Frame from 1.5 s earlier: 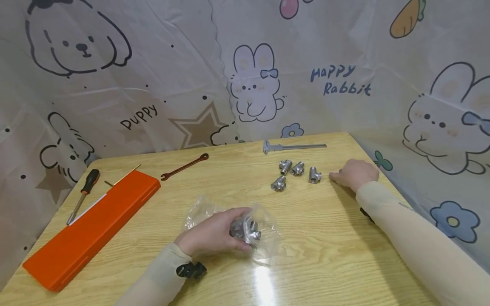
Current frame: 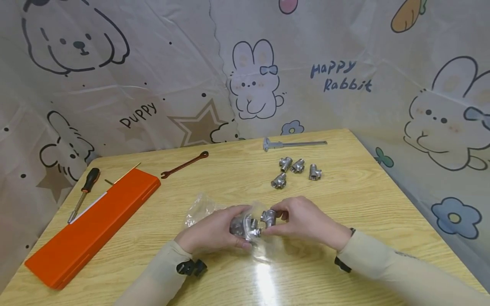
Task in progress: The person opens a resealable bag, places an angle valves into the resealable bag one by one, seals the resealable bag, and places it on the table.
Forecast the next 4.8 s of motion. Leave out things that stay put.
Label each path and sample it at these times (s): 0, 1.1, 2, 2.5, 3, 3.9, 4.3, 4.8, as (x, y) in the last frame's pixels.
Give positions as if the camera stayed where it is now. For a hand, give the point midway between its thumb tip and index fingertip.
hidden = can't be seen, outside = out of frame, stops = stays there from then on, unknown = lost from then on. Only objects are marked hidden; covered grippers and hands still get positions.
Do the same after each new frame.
silver angle valve: (315, 173) (315, 173) (315, 173) (313, 168) (305, 179) (288, 205) (265, 226) (255, 224)
right hand: (267, 222) (262, 214) (316, 167) (309, 173) (311, 172) (284, 206) (262, 226) (243, 223)

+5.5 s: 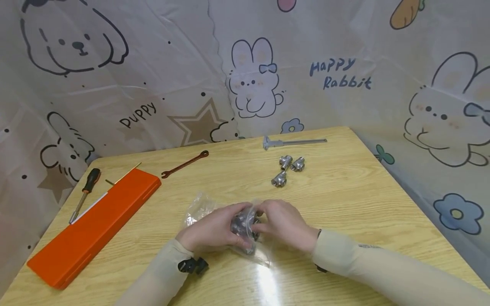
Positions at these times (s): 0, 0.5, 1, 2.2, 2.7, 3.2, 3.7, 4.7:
silver angle valve: (279, 178) (279, 178) (279, 178) (283, 184) (275, 172) (280, 203) (261, 226) (253, 223)
right hand: (250, 220) (250, 221) (286, 181) (279, 181) (274, 176) (278, 203) (261, 225) (247, 223)

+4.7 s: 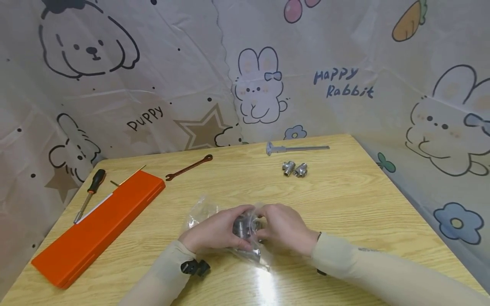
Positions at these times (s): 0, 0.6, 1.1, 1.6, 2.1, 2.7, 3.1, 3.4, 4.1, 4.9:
silver angle valve: (301, 170) (301, 170) (300, 170) hidden hidden (293, 181) (283, 217) (268, 230) (254, 229) hidden
right hand: (250, 226) (294, 178) (298, 167) (294, 171) (303, 175) (289, 185) (282, 217) (267, 230) (252, 232) (267, 216)

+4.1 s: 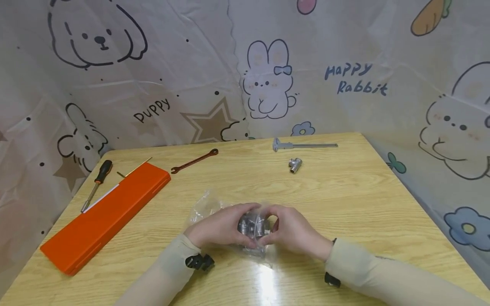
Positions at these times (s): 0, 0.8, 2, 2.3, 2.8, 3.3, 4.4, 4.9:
silver angle valve: (295, 165) (295, 165) (293, 165) (293, 168) (295, 193) (280, 227) (261, 224) hidden
right hand: (258, 229) (273, 213) (291, 170) (291, 172) (295, 195) (281, 227) (253, 223) (270, 219)

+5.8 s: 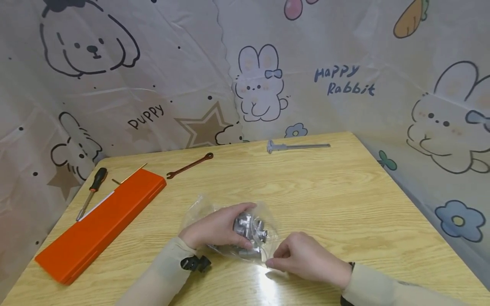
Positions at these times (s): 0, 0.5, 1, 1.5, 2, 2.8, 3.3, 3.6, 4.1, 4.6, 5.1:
clear resealable bag: (236, 231) (237, 231) (240, 234) (241, 230) (249, 216) (257, 190) stops
left hand: (254, 222) (256, 221) (265, 205) (262, 197) (242, 171) (218, 160) (218, 162) (218, 162) (217, 162) (216, 164) (218, 166)
right hand: (268, 263) (269, 260) (270, 259) (275, 251) (292, 210) (293, 149) (286, 151) (283, 155) (288, 156) stops

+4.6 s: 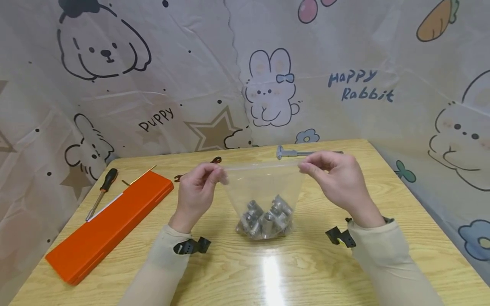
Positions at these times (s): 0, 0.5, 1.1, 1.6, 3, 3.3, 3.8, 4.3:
right hand: (299, 166) (297, 166) (293, 169) (293, 171) (234, 177) (235, 177) (243, 175) (252, 174)

